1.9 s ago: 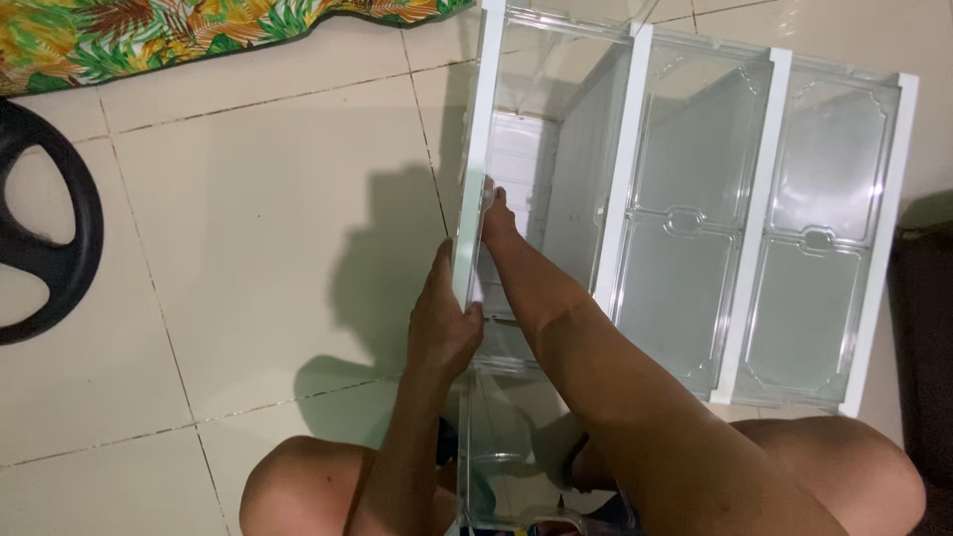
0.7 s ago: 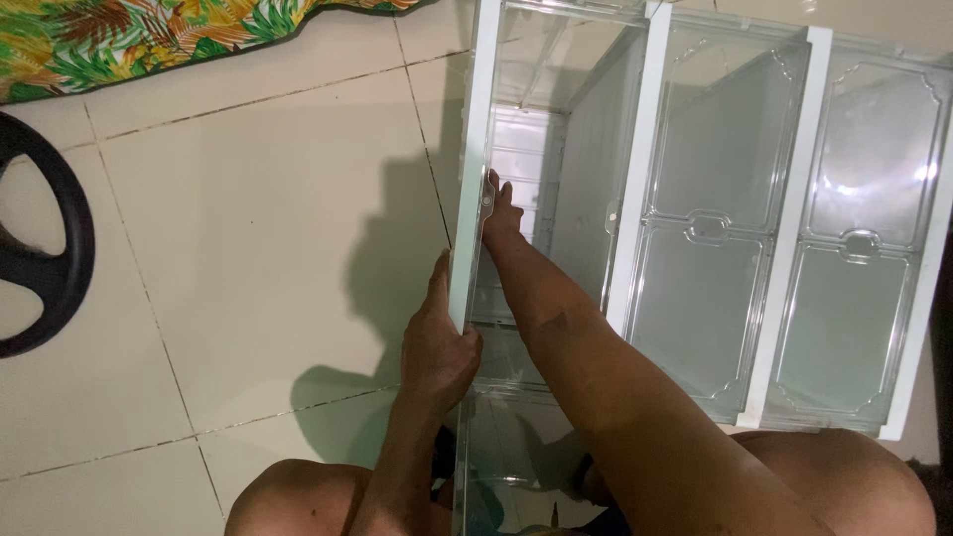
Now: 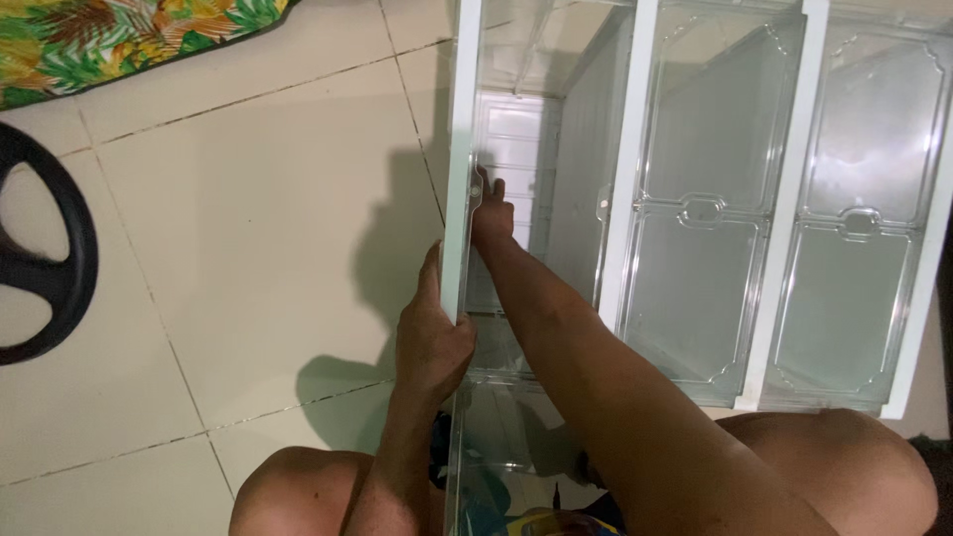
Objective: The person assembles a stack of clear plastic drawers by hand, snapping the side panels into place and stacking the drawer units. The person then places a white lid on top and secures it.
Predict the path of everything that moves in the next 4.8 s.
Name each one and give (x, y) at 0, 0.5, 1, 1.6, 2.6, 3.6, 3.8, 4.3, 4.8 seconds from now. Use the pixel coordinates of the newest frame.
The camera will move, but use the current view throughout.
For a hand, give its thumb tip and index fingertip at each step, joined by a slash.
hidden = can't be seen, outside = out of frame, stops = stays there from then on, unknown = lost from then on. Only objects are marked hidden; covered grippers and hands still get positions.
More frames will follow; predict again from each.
clear plastic drawer stack: (692, 205) (690, 209) (692, 208) (703, 209) (692, 218) (695, 211) (695, 214) (699, 212) (705, 239)
left hand: (460, 313)/(436, 235) (463, 323)/(436, 239) (460, 327)/(437, 239) (458, 330)/(434, 240) (461, 345)/(436, 254) (467, 340)/(436, 256) (461, 339)/(438, 250) (454, 329)/(432, 243) (460, 341)/(434, 255)
right hand: (464, 214)/(478, 172) (463, 212)/(479, 170) (468, 214)/(474, 170) (472, 209)/(482, 168) (475, 310)/(464, 295) (470, 224)/(477, 208) (468, 229)/(474, 211) (464, 219)/(474, 189) (506, 236)/(507, 222)

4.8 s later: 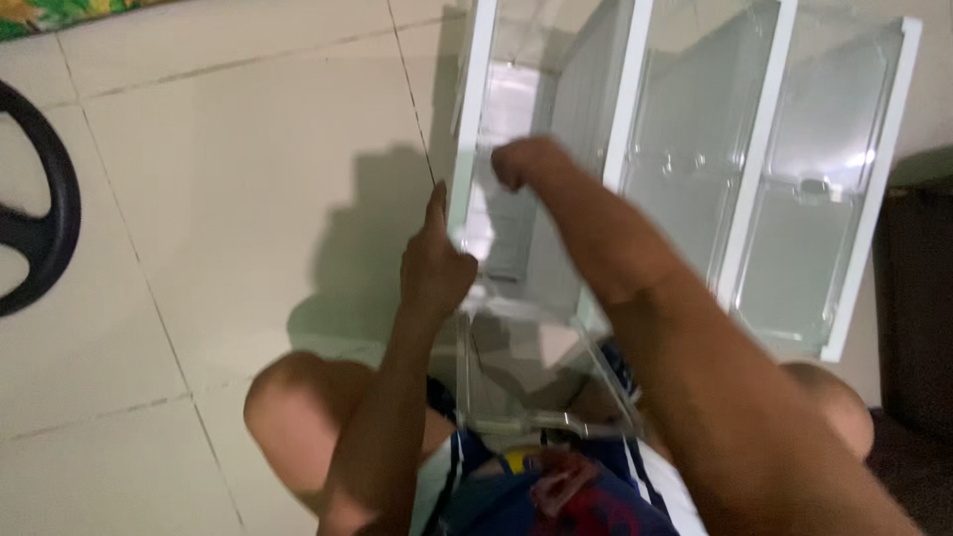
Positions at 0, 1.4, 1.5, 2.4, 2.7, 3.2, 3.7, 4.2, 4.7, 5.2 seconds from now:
clear plastic drawer stack: (677, 164) (678, 183) (666, 180) (570, 105) (578, 109) (572, 139) (590, 155) (563, 147) (555, 160) (548, 176)
left hand: (459, 262)/(437, 185) (476, 196)/(492, 107) (471, 180)/(494, 93) (435, 90)/(504, 20) (447, 111)/(503, 16) (424, 187)/(386, 125) (438, 273)/(386, 177) (388, 242)/(319, 147) (398, 247)/(328, 189) (486, 272)/(421, 262)
right hand: (504, 185)/(505, 174) (613, 75)/(609, 64) (608, 31)/(598, 13) outside outside/(626, 1) (649, 41)/(638, 36) (665, 126)/(651, 101) (623, 156)/(606, 123) (613, 204)/(589, 197) (660, 252)/(669, 230)

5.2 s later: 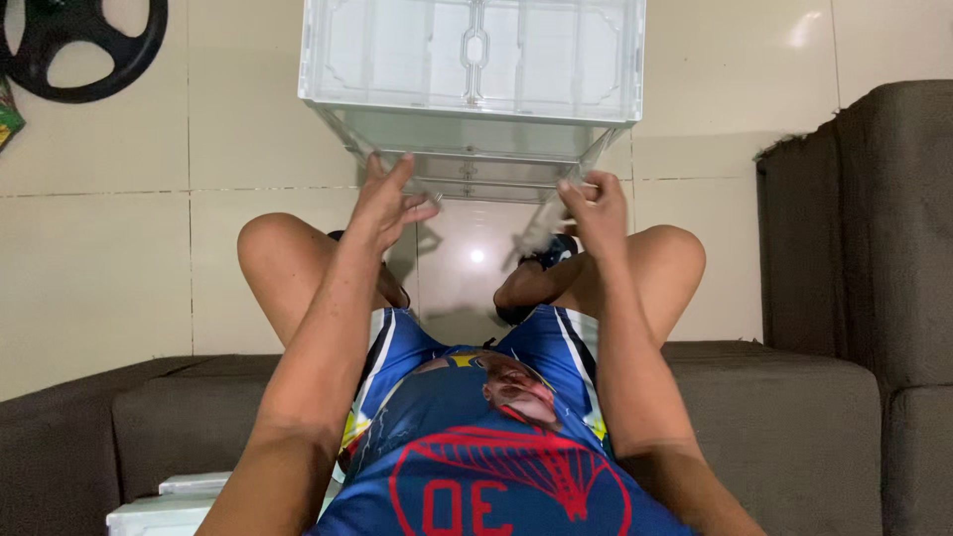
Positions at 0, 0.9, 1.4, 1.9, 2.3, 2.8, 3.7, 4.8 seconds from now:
clear plastic drawer stack: (474, 82) (474, 82) (474, 86) (637, 103) stops
white lid with folding clear panels: (164, 520) (164, 520) (164, 520) (164, 520) (164, 520) outside outside outside
left hand: (410, 158)/(372, 158) (336, 121)/(286, 68) (346, 119)/(297, 59) (308, 277)/(278, 241) (291, 425)/(262, 407) outside outside outside/(206, 474)
right hand: (563, 186)/(582, 179) (612, 122)/(637, 118) (611, 91)/(627, 88) (403, 259)/(400, 252) (346, 375)/(337, 370) (228, 497)/(222, 497) (188, 500)/(170, 501) (457, 307)/(419, 248)

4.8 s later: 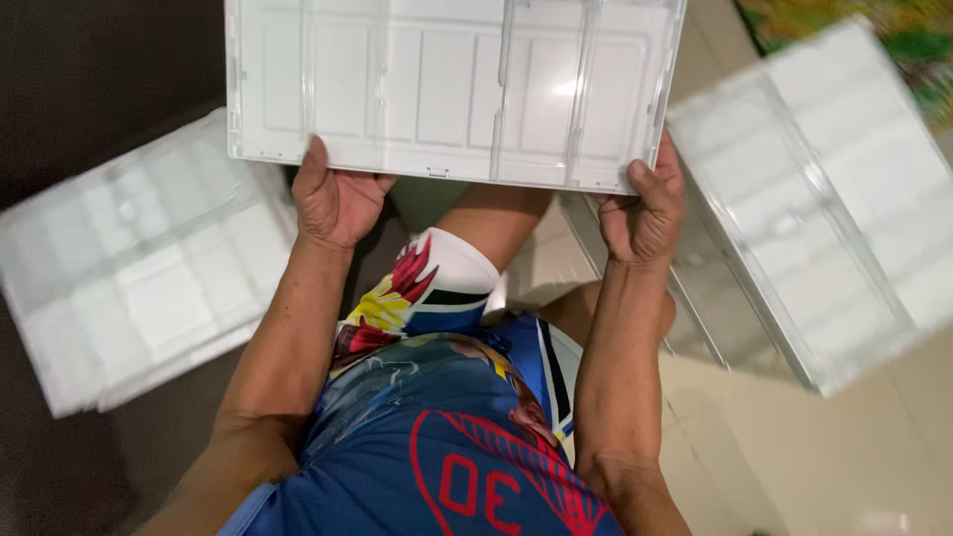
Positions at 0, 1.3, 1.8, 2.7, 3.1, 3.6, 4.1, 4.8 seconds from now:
clear plastic drawer stack: (804, 223) (804, 223) (804, 223) (804, 223) (762, 147) (724, 185) (670, 226) (743, 226)
white lid with folding clear panels: (454, 74) (793, 66) (651, 34) (909, 254) outside outside (914, 270) (922, 193)
left hand: (315, 144)/(350, 108) (602, 140)/(620, 125) (506, 30)/outside (695, 90)/(686, 52) (665, 107)/(667, 110) (630, 252)/(599, 264) (734, 62)/(714, 72) (639, 136)/(644, 111)
right hand: (633, 167)/(642, 112) (711, 271)/(737, 246) (898, 272)/(899, 235) (935, 402)/(904, 352) outside outside/(946, 363) (875, 388)/(870, 363) outside

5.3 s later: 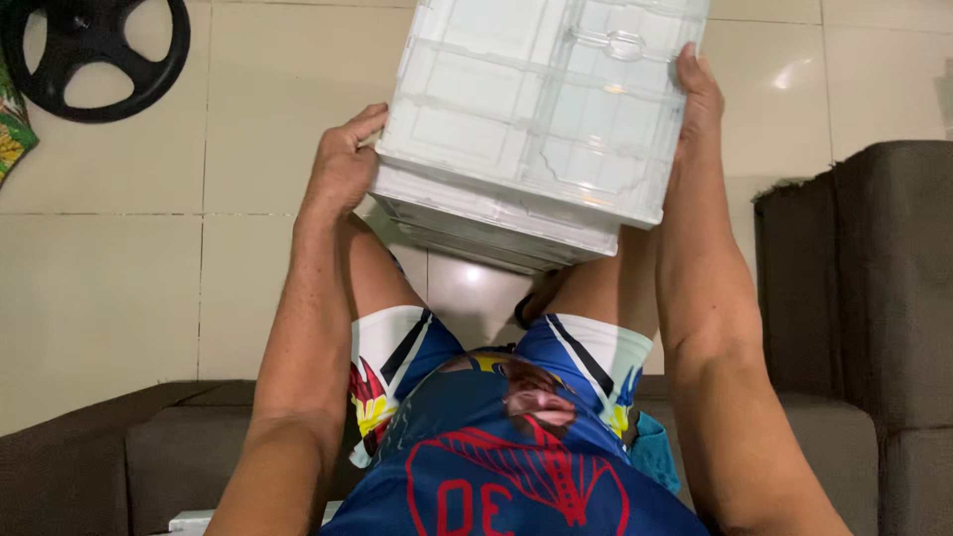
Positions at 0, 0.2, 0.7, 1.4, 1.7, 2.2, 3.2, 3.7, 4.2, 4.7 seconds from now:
white lid with folding clear panels: (543, 82) (533, 81) (520, 82) (536, 71) (545, 51) (545, 64) (545, 64) (530, 69) (528, 76) (553, 67)
left hand: (366, 153)/(393, 108) (369, 138)/(386, 97) (387, 114)/(371, 87) (394, 73)/(392, 46) (420, 132)/(405, 75) (438, 118)/(418, 84) (367, 126)/(368, 99) (361, 134)/(343, 57) (359, 147)/(362, 69) (371, 107)/(369, 66)
right hand: (689, 49)/(669, 42) (667, 62)/(658, 65) (641, 85)/(664, 73) (692, 153)/(666, 142) (716, 132)/(705, 101) (710, 143)/(692, 99) (718, 150)/(705, 111) (704, 162)/(694, 118) (705, 170)/(701, 132) (709, 189)/(716, 145)

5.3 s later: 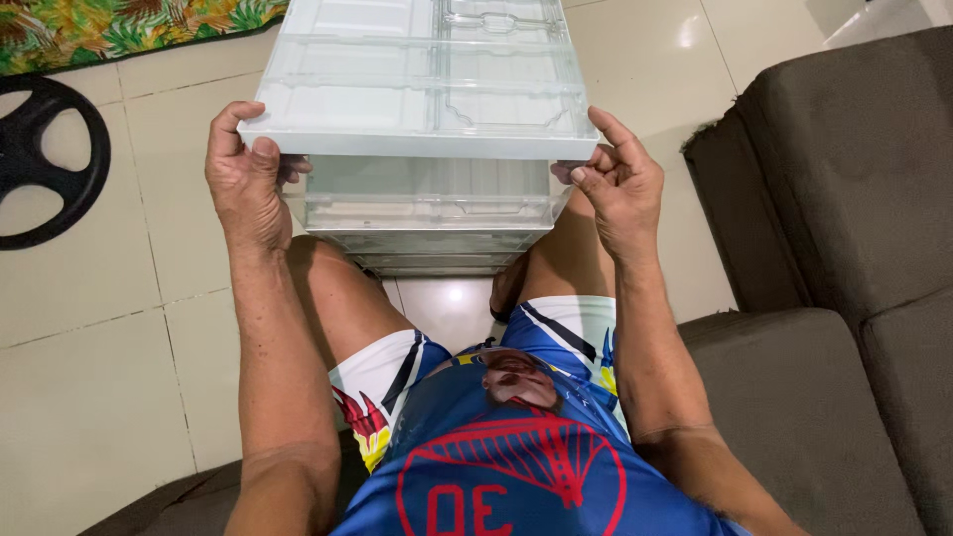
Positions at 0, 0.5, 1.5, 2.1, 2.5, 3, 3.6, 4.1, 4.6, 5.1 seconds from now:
white lid with folding clear panels: (424, 71) (430, 71) (415, 83) (418, 87) (427, 91) (410, 95) (407, 92) stops
left hand: (267, 139)/(259, 110) (268, 140)/(259, 110) (274, 155)/(262, 125) (280, 164)/(265, 133) (272, 164)/(312, 146) (299, 193)/(349, 153) (293, 186)/(336, 144) (306, 188)/(342, 151) (283, 191)/(329, 149) (276, 145)/(285, 137)
right hand: (572, 168)/(594, 111) (576, 168)/(589, 116) (554, 145)/(578, 106) (543, 139)/(574, 111) (556, 136)/(585, 114) (547, 136)/(574, 111) (535, 145)/(577, 119) (536, 153)/(580, 123) (573, 137)/(581, 126) (592, 116)/(587, 121)

